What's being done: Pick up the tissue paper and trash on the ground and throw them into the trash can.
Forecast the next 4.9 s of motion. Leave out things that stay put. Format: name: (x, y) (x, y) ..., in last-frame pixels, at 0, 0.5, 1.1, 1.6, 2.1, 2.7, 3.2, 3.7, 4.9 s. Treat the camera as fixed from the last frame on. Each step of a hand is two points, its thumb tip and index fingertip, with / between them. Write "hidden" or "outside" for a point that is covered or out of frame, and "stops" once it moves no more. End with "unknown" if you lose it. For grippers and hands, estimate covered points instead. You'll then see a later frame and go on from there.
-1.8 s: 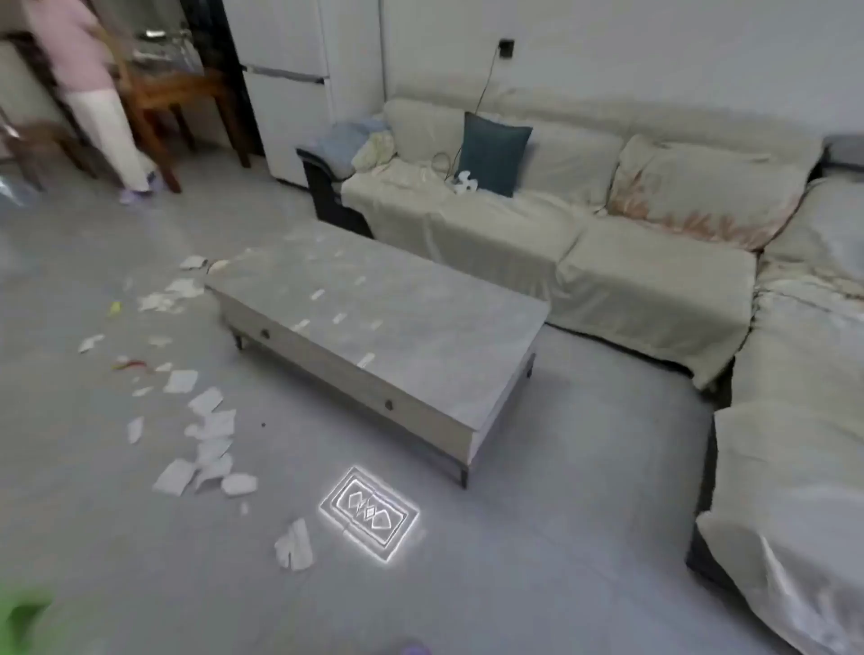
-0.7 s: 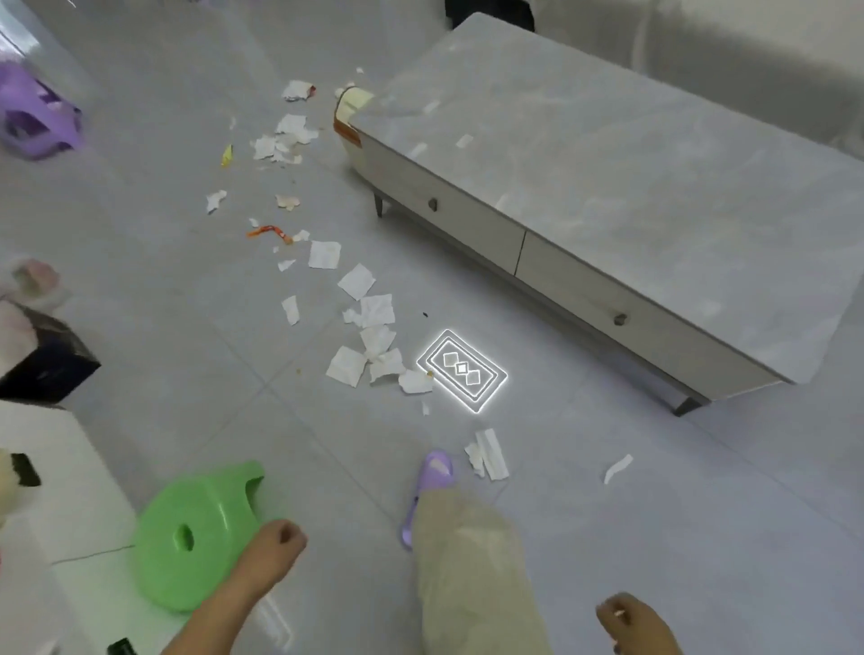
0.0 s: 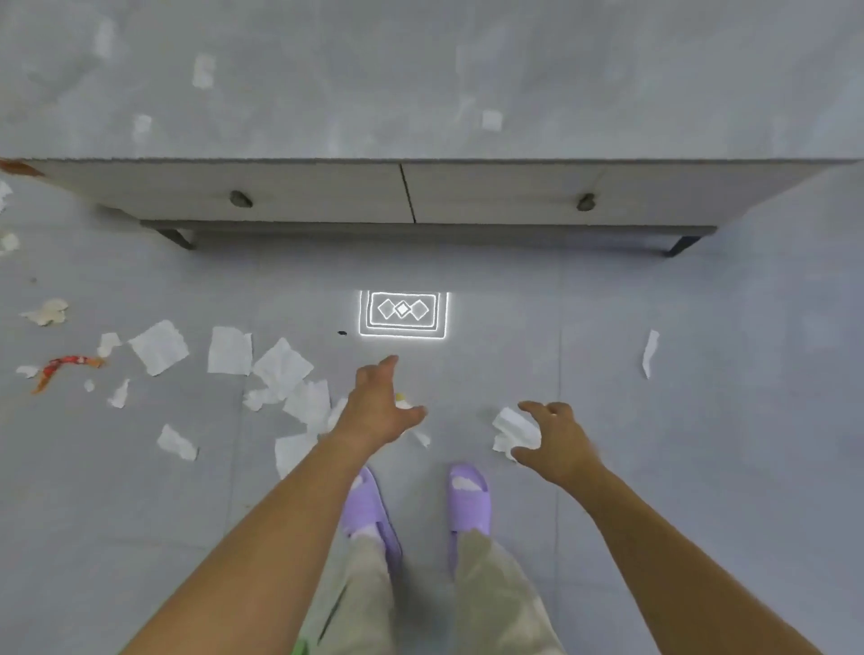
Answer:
folded white tissue: (514, 431) (514, 431) (584, 376) (612, 365) (480, 409) (417, 459) (426, 451) (391, 425) outside
thin white tissue strip: (649, 352) (649, 352) (649, 352) (624, 359) hidden hidden hidden hidden hidden
torn white tissue: (393, 420) (393, 420) (393, 420) (393, 420) (393, 420) (403, 424) (399, 437) (344, 426) outside
left hand: (426, 406)/(394, 352) (441, 437)/(432, 403) (486, 389)/(485, 353) (496, 391)/(498, 355) (422, 386)/(420, 380) (389, 432)/(394, 424) (389, 442)/(398, 425) (336, 430)/(333, 426) outside
right hand: (513, 451)/(521, 405) (517, 454)/(526, 430) (586, 383)/(587, 379) (613, 372)/(621, 373) (485, 416)/(486, 409) (431, 451)/(422, 444) (436, 450)/(431, 447) (395, 432)/(394, 423) outside

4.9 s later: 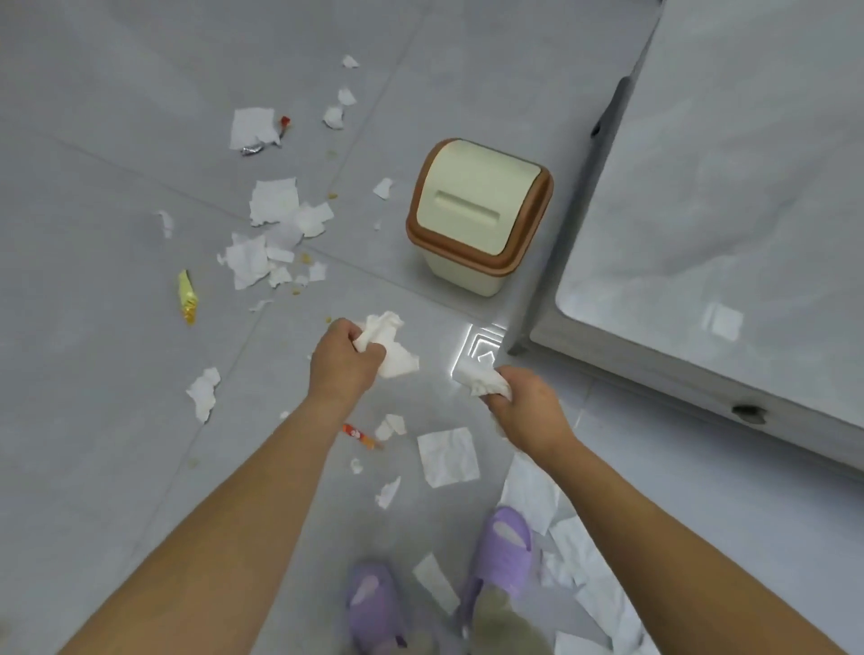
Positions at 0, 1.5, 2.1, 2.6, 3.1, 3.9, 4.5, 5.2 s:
cream trash can swing lid: (477, 197) (487, 160) (470, 195) stops
yellow food crumb: (733, 653) (733, 653) (733, 653) (733, 653) (733, 653) (724, 653) outside (591, 480)
wrinkled white tissue: outside outside outside outside outside outside outside (577, 489)
creased white tissue: (616, 609) (616, 609) (616, 609) (616, 609) (616, 609) (616, 609) (610, 629) (554, 450)
left hand: (376, 347)/(361, 344) (445, 217)/(442, 198) (460, 249)/(454, 216) (477, 469)/(475, 426) (621, 603)/(628, 555) (683, 610)/(700, 575) (612, 600)/(620, 611) (548, 426)/(556, 434)
right hand: (485, 388)/(487, 389) (457, 235)/(480, 217) (452, 253)/(497, 239) (485, 571)/(529, 559) outside (721, 649)/(734, 650) outside/(641, 640) (578, 472)/(581, 461)

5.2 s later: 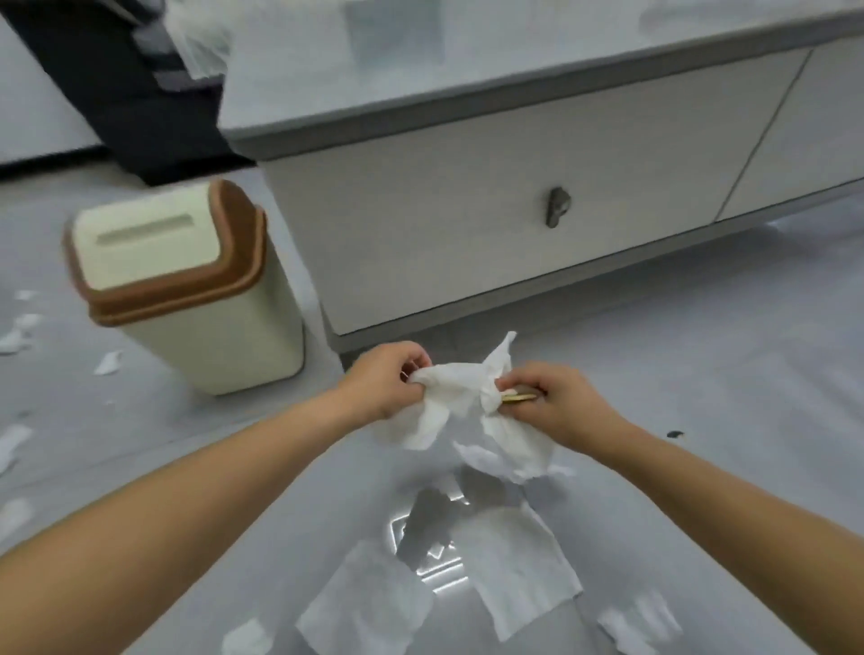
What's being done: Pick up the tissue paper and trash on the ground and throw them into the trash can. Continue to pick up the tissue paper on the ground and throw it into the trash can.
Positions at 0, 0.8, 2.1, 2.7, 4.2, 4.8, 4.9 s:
cream trash can swing lid: (146, 234) (146, 234) (149, 192) (161, 238) stops
yellow food crumb: (517, 397) (184, 226) hidden hidden hidden hidden hidden
wrinkled white tissue: (516, 425) (153, 241) (166, 262) hidden hidden hidden hidden
creased white tissue: (443, 398) (115, 258) (172, 253) hidden hidden hidden hidden
square white tissue: hidden hidden hidden hidden (568, 552) (586, 563) (586, 562)
left hand: (419, 387)/(431, 380) (73, 236)/(101, 238) (146, 263)/(162, 256) (193, 287)/(191, 272) (567, 549)/(576, 556) (588, 561)/(595, 567) (587, 559)/(594, 567)
right hand: (499, 407)/(490, 392) (158, 225)/(150, 220) (172, 259)/(179, 245) (240, 303)/(232, 274) outside outside outside

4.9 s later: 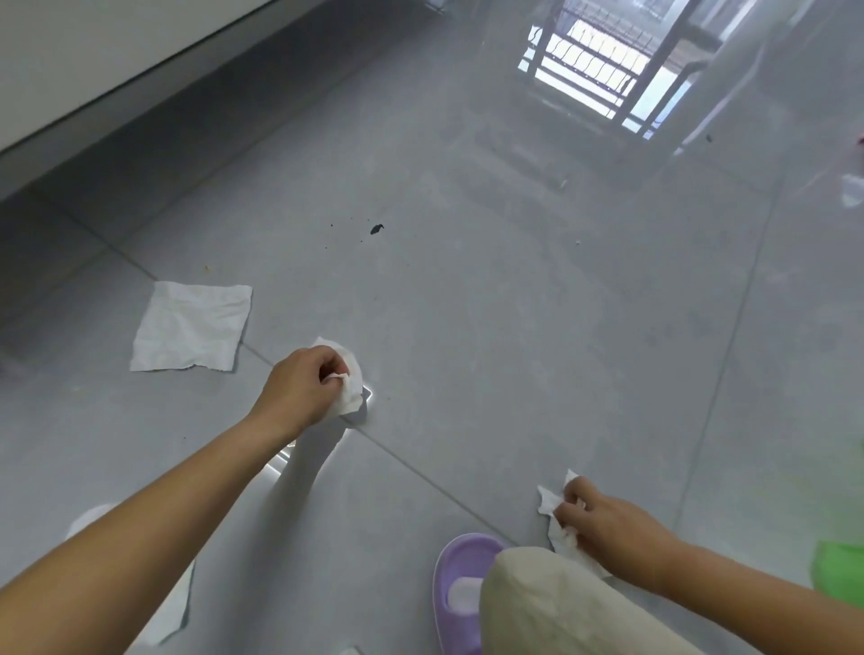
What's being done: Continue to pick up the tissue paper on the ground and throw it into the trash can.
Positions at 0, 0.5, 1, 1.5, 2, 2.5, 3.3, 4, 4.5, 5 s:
square white tissue: (342, 378) (251, 353) outside outside outside outside hidden hidden hidden hidden
square white tissue: (564, 520) (389, 399) outside outside outside hidden hidden hidden hidden hidden
square white tissue: (192, 327) (192, 327) (192, 327) (192, 327) (192, 327) (192, 327) (192, 327) (192, 327) (203, 332) (86, 424)
square white tissue: (142, 581) (142, 581) (142, 581) (142, 581) (142, 581) (142, 581) (142, 581) (142, 581) (158, 568) (34, 583)
left hand: (332, 376)/(342, 378) (234, 354)/(251, 355) outside outside outside outside outside outside (127, 561)/(129, 512) outside/(27, 555)
right hand: (578, 527)/(561, 513) (393, 396)/(387, 394) outside outside outside outside outside (180, 317)/(163, 282) (239, 359)/(224, 349) (126, 407)/(115, 426)

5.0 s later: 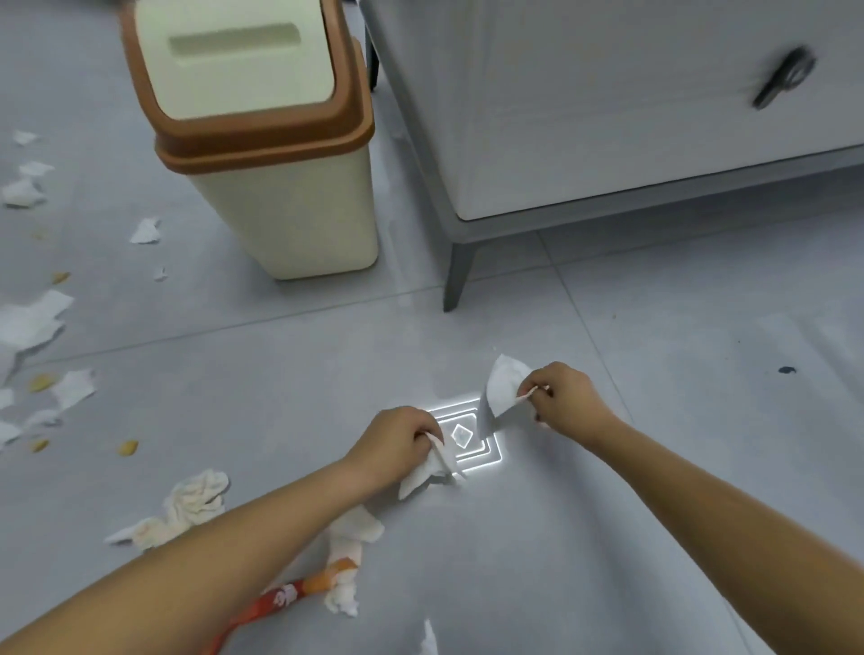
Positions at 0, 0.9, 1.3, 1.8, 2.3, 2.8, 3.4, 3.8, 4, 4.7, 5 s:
cream trash can swing lid: (235, 51) (235, 51) outside (241, 49) stops
square white tissue: (508, 384) (266, 76) (265, 118) hidden hidden hidden hidden hidden hidden hidden hidden
square white tissue: (429, 466) (184, 36) (211, 91) hidden hidden hidden hidden hidden hidden hidden hidden
small pointed white tissue scrap: (428, 637) (428, 637) (428, 637) (428, 637) (428, 637) outside (411, 541) (282, 578) outside (252, 402) (206, 236)
small rectangular white tissue: hidden hidden hidden hidden outside outside outside (369, 631) (376, 619) (297, 378) (208, 199)
long red and orange wrapper: (277, 598) (277, 598) (277, 598) (277, 598) (277, 598) (277, 598) (277, 598) (277, 598) outside (72, 488) (73, 284)
small torn white tissue scrap: (354, 531) (354, 531) (354, 531) (354, 531) (354, 531) (354, 531) (354, 531) (354, 531) (352, 573) hidden hidden
left hand: (415, 439)/(439, 445) (204, 54)/(206, 48) (230, 105)/(228, 91) (268, 199)/(241, 163) (377, 548)/(380, 492) outside (398, 535)/(406, 532) (297, 586)/(297, 577) outside/(280, 646) (266, 400)/(267, 398) (212, 233)/(226, 226)
right hand: (541, 391)/(520, 397) (271, 50)/(252, 66) (264, 102)/(270, 127) (321, 135)/(296, 97) (460, 520)/(428, 485) outside outside/(487, 645) (376, 582)/(361, 579) (374, 570)/(361, 570) (333, 354)/(321, 351) (261, 191)/(255, 177)

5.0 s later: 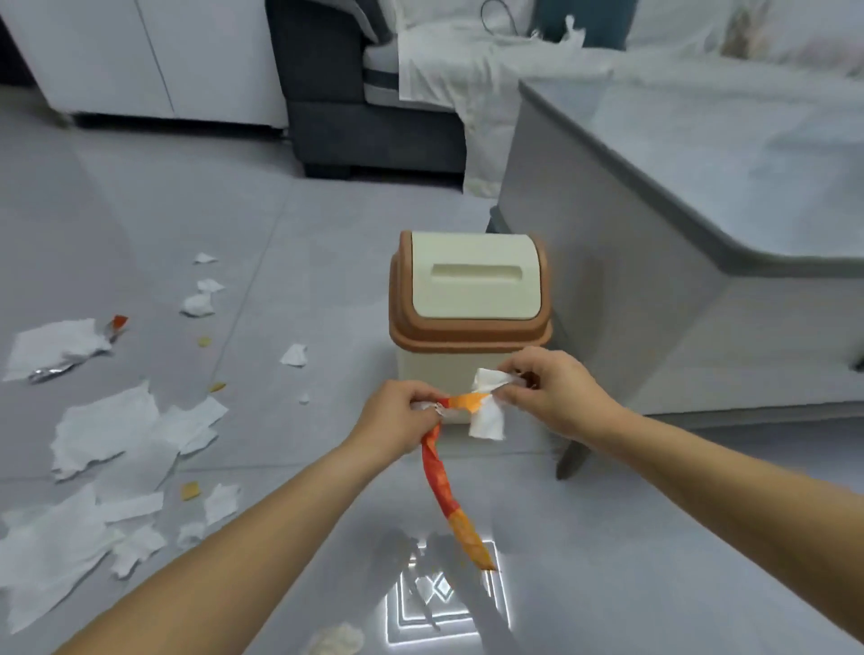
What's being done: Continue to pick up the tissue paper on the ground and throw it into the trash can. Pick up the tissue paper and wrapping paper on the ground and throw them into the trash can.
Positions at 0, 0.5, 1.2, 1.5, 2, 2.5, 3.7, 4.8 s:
cream trash can swing lid: (475, 275) (469, 261) (478, 223) (475, 225) (483, 212) (482, 261) hidden hidden
small rectangular white tissue: (489, 404) (477, 294) hidden hidden hidden hidden hidden hidden
long red and orange wrapper: (439, 479) (398, 435) (511, 284) (505, 299) (477, 297) hidden hidden hidden
crumpled stained tissue: (335, 642) hidden hidden hidden hidden hidden outside outside
left hand: (443, 408)/(452, 403) (367, 388)/(395, 383) (468, 239)/(487, 229) (471, 296)/(470, 277) (452, 278)/(450, 252) (455, 309)/(440, 281) outside outside
right hand: (498, 388)/(491, 375) (494, 285)/(482, 277) (472, 311)/(465, 283) (488, 311)/(469, 288) (476, 303)/(470, 301) (466, 305)/(462, 284) outside outside

